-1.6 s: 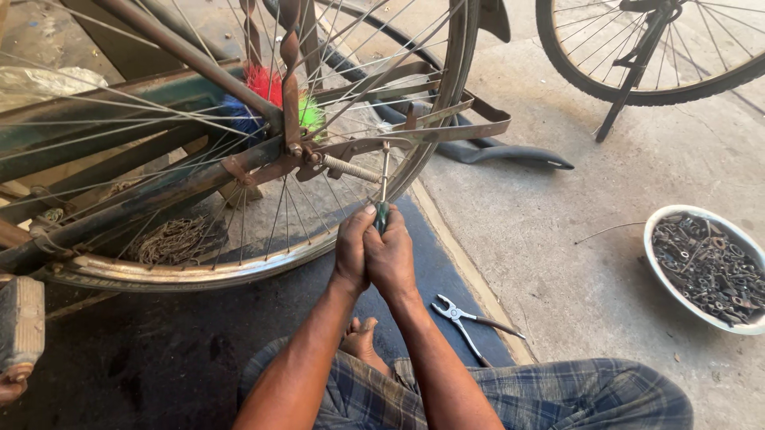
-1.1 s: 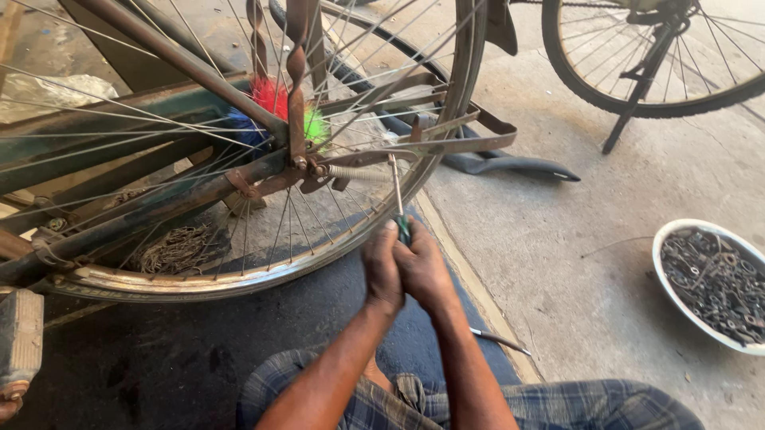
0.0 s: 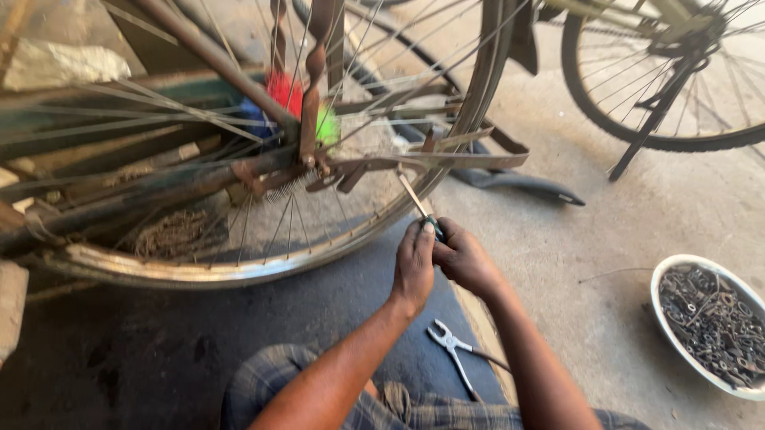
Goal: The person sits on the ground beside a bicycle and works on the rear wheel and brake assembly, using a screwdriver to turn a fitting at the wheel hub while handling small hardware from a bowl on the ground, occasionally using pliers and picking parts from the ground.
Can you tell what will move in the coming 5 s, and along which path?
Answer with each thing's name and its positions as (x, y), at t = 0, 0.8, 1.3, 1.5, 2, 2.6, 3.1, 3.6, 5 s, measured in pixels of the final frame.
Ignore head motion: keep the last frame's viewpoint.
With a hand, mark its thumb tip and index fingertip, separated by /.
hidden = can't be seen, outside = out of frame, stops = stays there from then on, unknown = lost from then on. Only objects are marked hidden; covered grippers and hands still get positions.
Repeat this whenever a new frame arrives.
green-handled screwdriver: (429, 220) (452, 315) (425, 308) (425, 304) (433, 306) (490, 240) (423, 156) (366, 159) hidden
metal coil spring: (285, 188) (327, 182) (330, 183) (329, 174) (336, 172) (352, 169) (359, 165) stops
left hand: (429, 226)/(439, 218) (325, 208)/(311, 193) (344, 194)/(338, 193) (347, 179)/(345, 183) (358, 176)/(358, 181) (374, 170)/(375, 171) (382, 165)/(385, 166) (385, 165)/(389, 167) (388, 161)/(397, 167)
right hand: (423, 235)/(422, 230) (444, 330)/(446, 334) (418, 326)/(420, 324) (418, 322)/(420, 318) (430, 328)/(431, 318) (535, 244)/(541, 231) (452, 145)/(464, 116) (367, 173)/(357, 144) (368, 144)/(357, 128)

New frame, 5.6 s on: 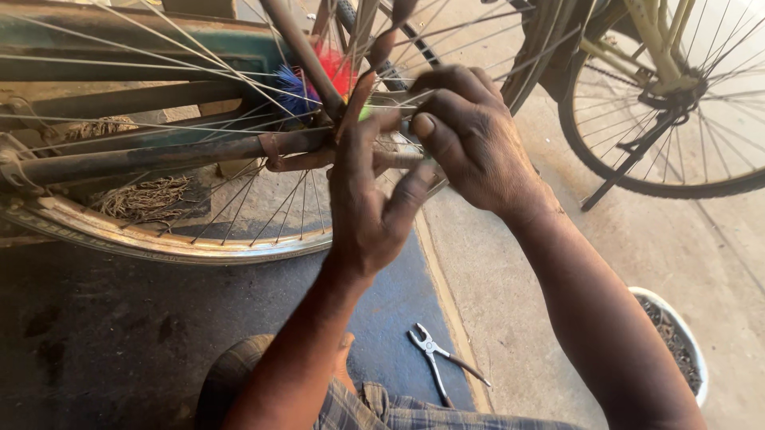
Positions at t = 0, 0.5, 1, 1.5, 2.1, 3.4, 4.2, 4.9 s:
green-handled screwdriver: (409, 129) (446, 133) (459, 139) (433, 264) (426, 331) (428, 323) stops
metal coil spring: (394, 158) (394, 158) (394, 158) (394, 158) (394, 158) (379, 189) (379, 195) (420, 202)
metal pliers: (439, 356) (439, 356) (432, 350) (434, 358) (472, 403) (453, 362) stops
left hand: (424, 164)/(399, 125) (485, 105)/(467, 132) (491, 132)/(467, 155) (497, 298)/(484, 291) (457, 368)/(455, 360) (340, 175)/(351, 165) (343, 189)/(348, 179) (370, 205)/(384, 181)
right hand: (415, 122)/(418, 113) (482, 288)/(477, 281) (408, 369)/(424, 338) (411, 350)/(424, 337) (409, 340)/(406, 341) (417, 320)/(414, 326) stops

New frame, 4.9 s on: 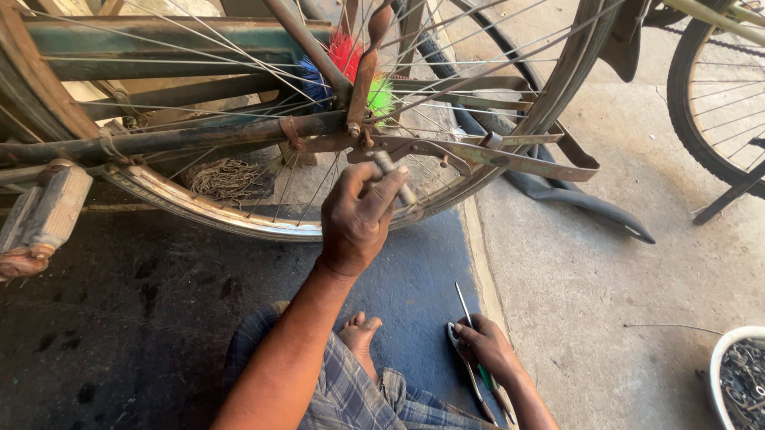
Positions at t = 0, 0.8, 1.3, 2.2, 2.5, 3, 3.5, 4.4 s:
green-handled screwdriver: (470, 325) (471, 327) (471, 327) (470, 294) (439, 239) (409, 217) (397, 204) (408, 204)
metal coil spring: (394, 177) (384, 168) (374, 163) (402, 150) (403, 153) (402, 156) (408, 158) (410, 153)
left hand: (397, 191)/(405, 167) (389, 190)/(394, 159) (383, 172)/(374, 175) (414, 152)/(421, 157) (414, 156)/(422, 157) (411, 159)/(420, 165) (392, 158)/(409, 171) (401, 201)/(415, 198)
right hand: (458, 325)/(456, 331) (458, 325)/(456, 332) (458, 327)/(456, 332) (465, 302)/(467, 279) (438, 248)/(435, 226) (423, 211)/(398, 207) (417, 199)/(396, 190) (399, 200)/(398, 199)

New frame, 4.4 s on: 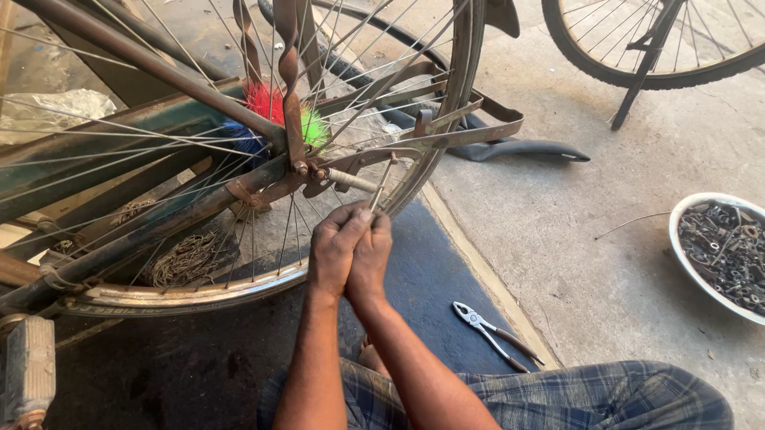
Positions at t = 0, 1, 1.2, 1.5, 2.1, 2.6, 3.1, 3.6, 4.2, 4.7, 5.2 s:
green-handled screwdriver: (371, 213) (393, 217) (398, 217) (405, 216) (422, 209) (420, 210) (413, 209) (411, 211) (411, 207) (417, 199) (479, 204)
metal pliers: (488, 331) (488, 331) (488, 331) (488, 331) (488, 331) (488, 331) (488, 331) (488, 331) (482, 333) (494, 281) (494, 266)
left hand: (364, 213)/(375, 205) (379, 218)/(391, 212) (380, 217)/(391, 210) (388, 216)/(402, 214) (407, 213)/(418, 207) (406, 220)/(422, 208) (393, 212)/(425, 221) (422, 213)/(433, 222) (419, 208)/(423, 224) (431, 205)/(434, 219) (490, 216)/(485, 213)
right hand: (361, 212)/(359, 212) (375, 218)/(380, 219) (379, 217)/(383, 217) (386, 217)/(390, 213) (402, 214)/(403, 211) (401, 214)/(412, 214) (393, 212)/(414, 213) (464, 262)/(473, 253) (481, 346)/(490, 325) (498, 279)/(479, 273) (495, 269)/(487, 243)

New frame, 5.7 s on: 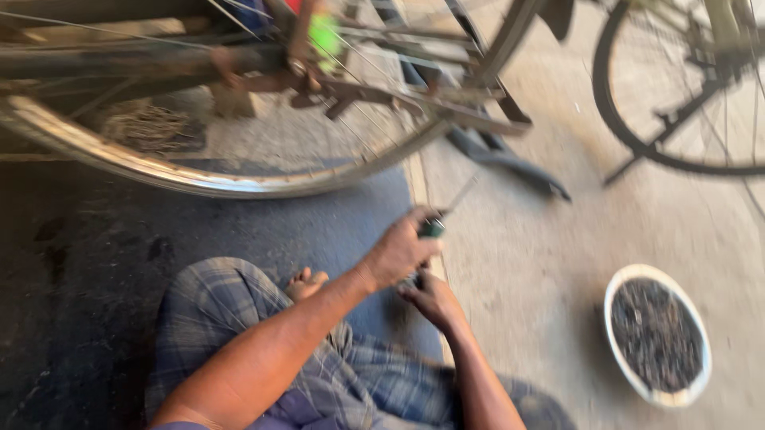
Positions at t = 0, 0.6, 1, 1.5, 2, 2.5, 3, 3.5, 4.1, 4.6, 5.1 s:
green-handled screwdriver: (438, 221) (418, 291) (402, 281) (383, 270) (364, 258) (364, 258) (364, 258) (364, 258) (364, 258) (374, 246) (361, 195)
metal coil spring: hidden (529, 255) (483, 250) (422, 220) (327, 120) (312, 99) (349, 97) stops
metal pliers: (415, 287) (380, 314) (380, 314) (380, 314) (380, 314) (380, 314) (380, 314) (378, 313) (387, 307) stops
left hand: (439, 245)/(445, 220) (413, 287)/(418, 285) (446, 264)/(443, 241) (426, 212)/(425, 208) (329, 107)/(329, 101) (327, 102)/(323, 105) (342, 97)/(349, 103) (339, 99)/(345, 103) (334, 93)/(340, 101) (336, 100)/(342, 104) (331, 101)/(337, 100)
right hand: (410, 280)/(416, 264) (525, 255)/(504, 249) (478, 257)/(468, 252) (445, 258)/(438, 252) (441, 255)/(436, 253) (443, 257)/(438, 255) (405, 274)/(406, 270) (377, 309)/(385, 300) (358, 293)/(371, 263) (366, 255)/(380, 238) (358, 210)/(357, 190)

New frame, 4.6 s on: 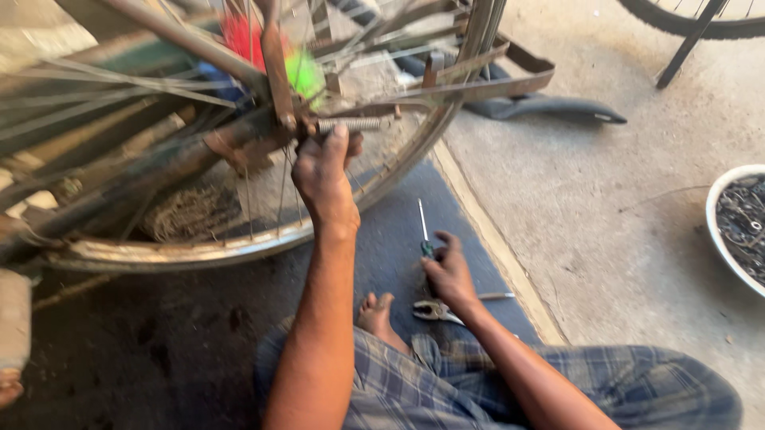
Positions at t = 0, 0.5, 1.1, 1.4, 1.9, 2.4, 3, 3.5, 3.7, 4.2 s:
green-handled screwdriver: (427, 246) (396, 210) (382, 192) (372, 179) (384, 163) (372, 174) (382, 171) (402, 172) (407, 170) (413, 171)
metal coil spring: (350, 124) (359, 125) (358, 125) (355, 132) stops
left hand: (338, 127)/(345, 128) (334, 130)/(339, 126) (334, 130)/(341, 125) (334, 133)/(344, 129) (339, 133)/(344, 132) (338, 139)/(342, 137) (372, 154)/(380, 164) (382, 169)/(401, 173) (387, 172)/(405, 175) (398, 168)/(420, 166)
right hand: (421, 257)/(430, 236) (398, 226)/(390, 205) (383, 202)/(367, 193) (378, 174)/(355, 189) (382, 157)/(369, 174) (372, 167)/(354, 179) (357, 175)/(366, 177) (384, 184)/(398, 183) (391, 186)/(401, 189) (393, 184)/(415, 180)

